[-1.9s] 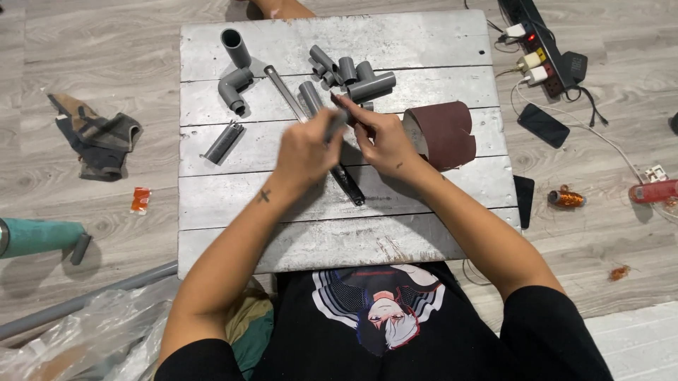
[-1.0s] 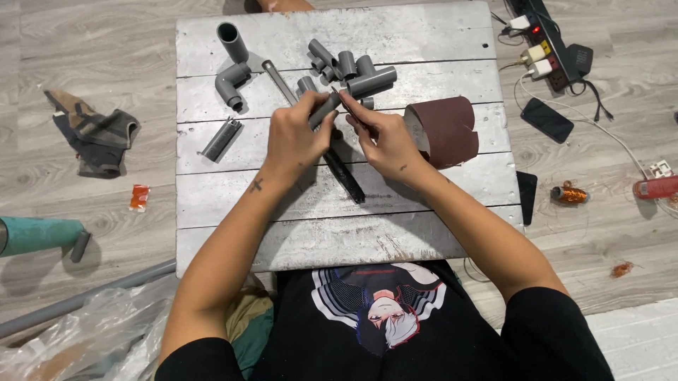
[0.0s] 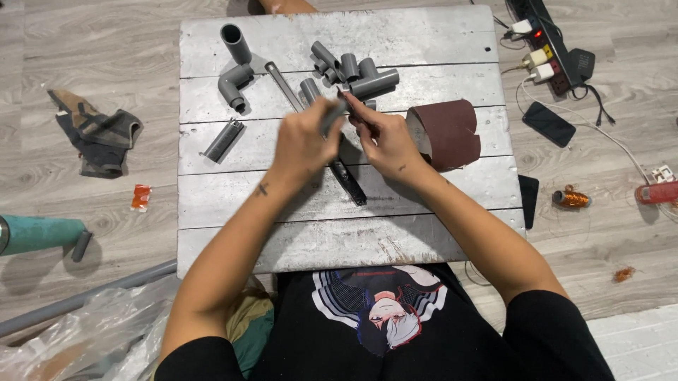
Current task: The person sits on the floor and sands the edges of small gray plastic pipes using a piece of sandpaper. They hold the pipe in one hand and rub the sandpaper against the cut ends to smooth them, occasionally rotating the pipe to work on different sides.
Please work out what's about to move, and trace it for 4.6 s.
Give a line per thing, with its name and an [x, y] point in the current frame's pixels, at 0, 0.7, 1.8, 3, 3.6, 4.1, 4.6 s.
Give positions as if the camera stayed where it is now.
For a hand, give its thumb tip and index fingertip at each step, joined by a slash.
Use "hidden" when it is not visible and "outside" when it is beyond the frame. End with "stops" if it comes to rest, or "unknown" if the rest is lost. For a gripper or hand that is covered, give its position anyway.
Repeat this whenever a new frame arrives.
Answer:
short gray plastic pipe: [329, 117] [329, 117] [320, 118] [336, 147] [349, 234] [352, 206] [332, 130]
small folded piece of sandpaper: [351, 106] [349, 104] [345, 109] [366, 93] [358, 116] [349, 126] [352, 110]
left hand: [344, 120]/[340, 108] [343, 119]/[340, 109] [338, 120]/[334, 105] [356, 151]/[353, 128] [364, 229]/[373, 229] [371, 211]/[372, 200] [346, 133]/[341, 112]
right hand: [364, 125]/[347, 92] [362, 125]/[344, 92] [359, 128]/[340, 93] [377, 112]/[362, 71] [366, 128]/[352, 95] [366, 132]/[348, 109] [365, 124]/[350, 91]

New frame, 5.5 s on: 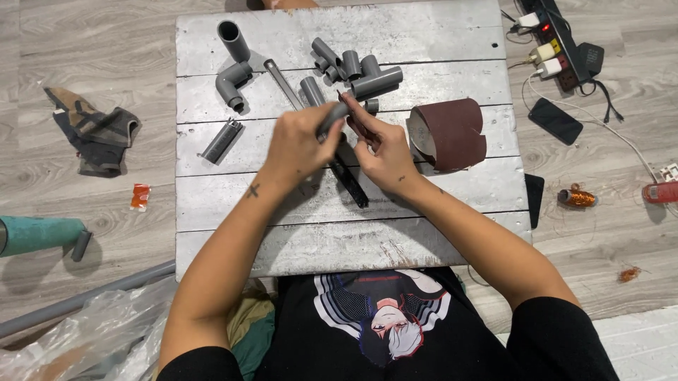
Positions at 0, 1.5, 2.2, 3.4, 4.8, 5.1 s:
short gray plastic pipe: [331, 120] [312, 113] [334, 125] [339, 122] [337, 128] [339, 130]
small folded piece of sandpaper: [352, 111] [361, 102] [371, 117] [375, 108] [350, 109] [350, 108]
left hand: [344, 124]/[339, 108] [329, 112]/[324, 90] [352, 130]/[349, 114] [349, 126]/[345, 107] [354, 125]/[349, 116] [355, 128]/[348, 119]
right hand: [361, 136]/[346, 94] [381, 121]/[358, 89] [386, 115]/[403, 107] [393, 111]/[365, 108] [365, 128]/[352, 98] [365, 127]/[350, 99]

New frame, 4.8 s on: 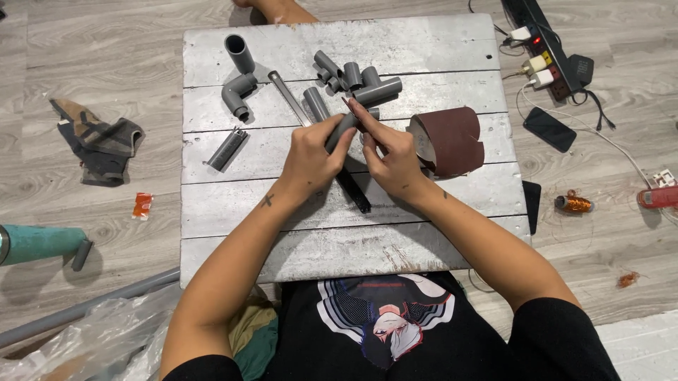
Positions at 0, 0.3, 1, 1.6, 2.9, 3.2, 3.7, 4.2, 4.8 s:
short gray plastic pipe: [340, 132] [341, 134] [337, 125] [338, 126] [340, 138] [334, 140] [335, 127] [331, 117] [338, 124]
small folded piece of sandpaper: [353, 113] [353, 112] [353, 116] [375, 114] [360, 117] [363, 127] [378, 119] [395, 135] [397, 145]
left hand: [357, 129]/[351, 120] [357, 132]/[351, 123] [346, 124]/[342, 110] [351, 124]/[348, 113] [354, 140]/[352, 122] [348, 141]/[345, 128] [347, 127]/[346, 107] [335, 116]/[337, 90] [341, 123]/[337, 84]
right hand: [367, 132]/[355, 103] [367, 131]/[353, 103] [369, 134]/[354, 105] [376, 117]/[367, 94] [374, 131]/[355, 107] [368, 128]/[365, 118] [382, 118]/[383, 123] [407, 130]/[398, 119] [406, 145]/[412, 127]

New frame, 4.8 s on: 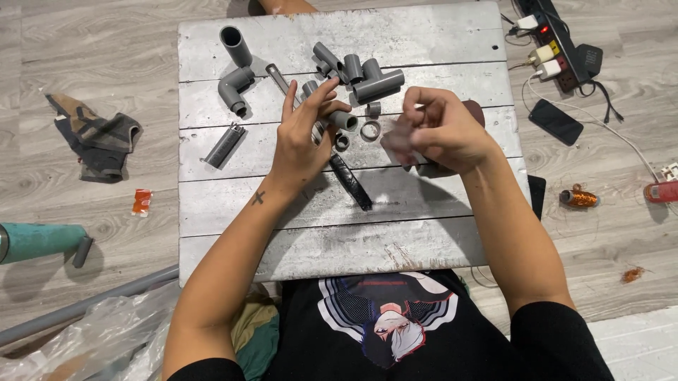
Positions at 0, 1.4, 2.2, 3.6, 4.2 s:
small folded piece of sandpaper: [398, 140] [349, 99] [355, 108] [370, 101] [345, 103]
left hand: [341, 117]/[336, 77] [346, 119]/[332, 69] [349, 127]/[345, 90] [344, 115]/[339, 84] [341, 120]/[334, 78]
right hand: [408, 140]/[413, 121] [367, 122]/[353, 97] [370, 127]/[353, 102] [387, 110]/[366, 80] [362, 127]/[346, 96]

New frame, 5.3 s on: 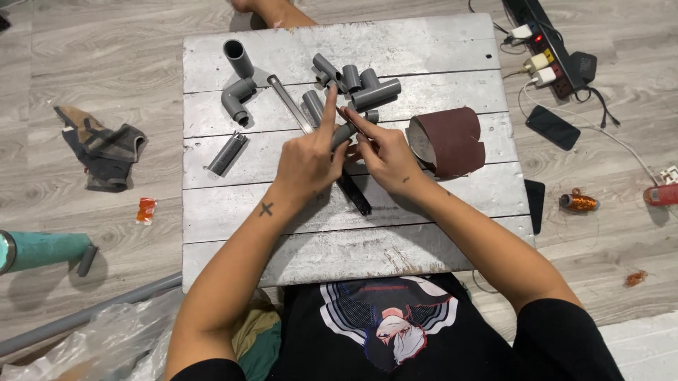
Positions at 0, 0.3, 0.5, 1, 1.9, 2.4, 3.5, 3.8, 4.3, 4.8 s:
short gray plastic pipe: [338, 138] [338, 135] [334, 130] [331, 125] [326, 132] [330, 129] [337, 139] [336, 136] [340, 145] [336, 149]
small folded piece of sandpaper: [349, 120] [349, 118] [350, 116] [347, 114] [379, 111] [365, 110] [352, 122] stops
left hand: [343, 139]/[331, 86] [346, 136]/[331, 85] [344, 130]/[326, 79] [336, 125]/[320, 77] [345, 135]/[340, 109] [348, 128]/[339, 115] [351, 136]/[349, 125] [349, 135]/[345, 124] [352, 144]/[353, 137] [353, 150]/[351, 141]
right hand: [361, 137]/[346, 107] [365, 135]/[350, 108] [363, 135]/[349, 106] [368, 137]/[350, 106] [389, 115]/[370, 91] [372, 122]/[362, 94] [364, 136]/[350, 110] [366, 137]/[348, 107] [364, 136]/[343, 104] [362, 131]/[343, 106]

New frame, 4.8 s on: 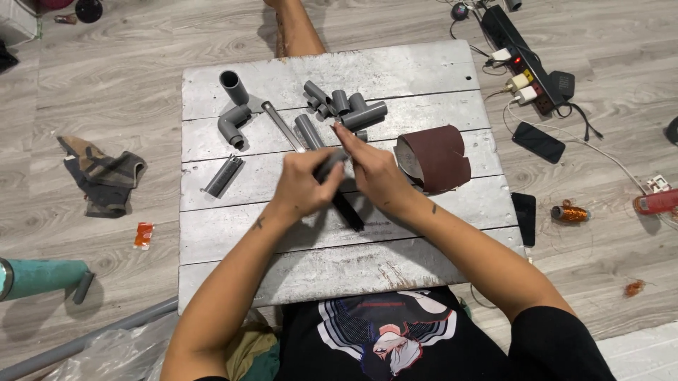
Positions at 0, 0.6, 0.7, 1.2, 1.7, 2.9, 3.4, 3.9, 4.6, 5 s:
short gray plastic pipe: [329, 165] [321, 154] [320, 154] [328, 160] [329, 157] [326, 155] [323, 153] stops
small folded piece of sandpaper: [341, 137] [367, 144] [363, 140] [382, 168] [366, 155] [340, 134] [339, 138] stops
left hand: [346, 166]/[344, 158] [330, 154]/[337, 142] [330, 153]/[337, 142] [336, 164]/[345, 146] [335, 161]/[345, 143] [333, 153]/[336, 146] [337, 150]/[330, 143] [337, 153]/[330, 143] [334, 155]/[327, 142] [331, 154]/[326, 143]
right hand: [354, 148]/[335, 126] [356, 142]/[353, 131] [355, 142]/[351, 127] [390, 160]/[383, 146] [373, 153]/[390, 143] [358, 149]/[340, 127] [354, 156]/[339, 132] [353, 157]/[337, 130] [354, 159]/[340, 128] [348, 158]/[333, 129]

